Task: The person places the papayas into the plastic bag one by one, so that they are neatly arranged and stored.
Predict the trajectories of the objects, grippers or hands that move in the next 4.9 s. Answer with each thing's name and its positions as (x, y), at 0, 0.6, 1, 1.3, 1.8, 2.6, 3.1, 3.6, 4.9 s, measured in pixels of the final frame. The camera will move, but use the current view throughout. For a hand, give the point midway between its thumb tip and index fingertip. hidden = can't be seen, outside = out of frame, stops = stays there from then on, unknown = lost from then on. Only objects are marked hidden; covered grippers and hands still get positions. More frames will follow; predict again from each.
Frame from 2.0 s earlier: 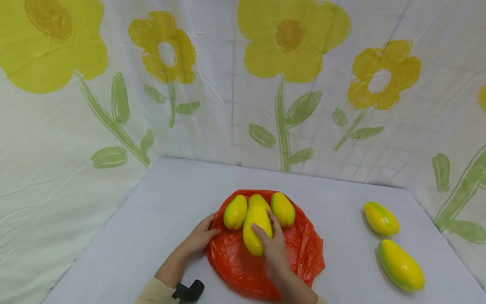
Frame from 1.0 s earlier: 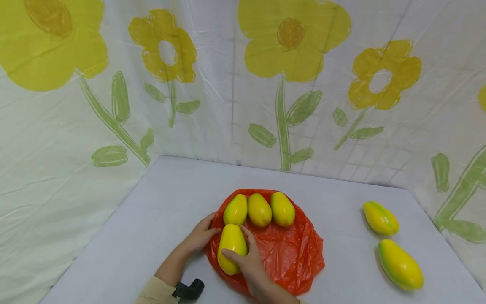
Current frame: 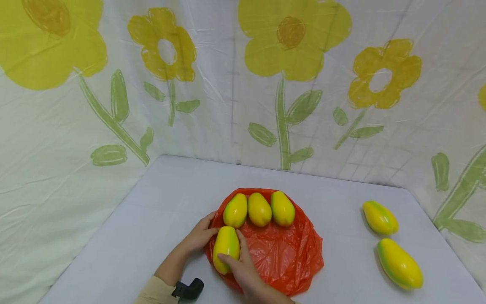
right hand: (225, 240) (227, 239) (231, 238) (242, 232) (264, 228) (317, 230) (359, 234) unknown

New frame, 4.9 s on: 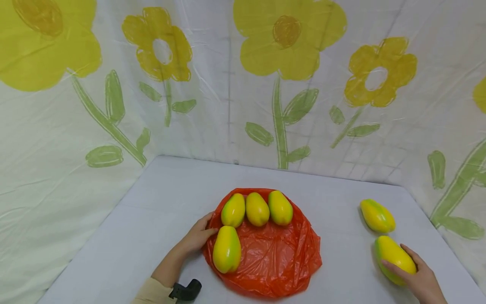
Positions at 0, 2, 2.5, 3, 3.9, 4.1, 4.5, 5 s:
yellow papaya: (395, 260) hidden (385, 248) (353, 245) (299, 239) (287, 242) (275, 245) (265, 251)

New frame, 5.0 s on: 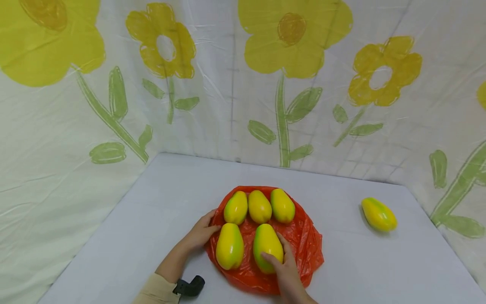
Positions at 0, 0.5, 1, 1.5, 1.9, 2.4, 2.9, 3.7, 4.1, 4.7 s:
yellow papaya: (268, 248) (263, 250) (259, 251) stops
right hand: (268, 241) (263, 241) (260, 243) (262, 243) (267, 238) (285, 226) (315, 211) (363, 190) (381, 188) (379, 199)

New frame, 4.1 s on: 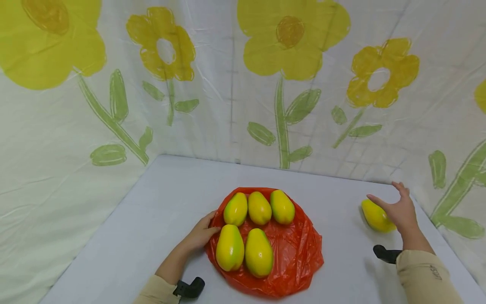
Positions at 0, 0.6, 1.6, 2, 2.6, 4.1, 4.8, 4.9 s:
yellow papaya: (377, 215) (377, 215) (372, 214) (363, 212) (339, 208) (296, 236) (287, 246) (287, 247)
right hand: (380, 189) (378, 200) (370, 204) (359, 202) (337, 198) (294, 221) (284, 230) (284, 231)

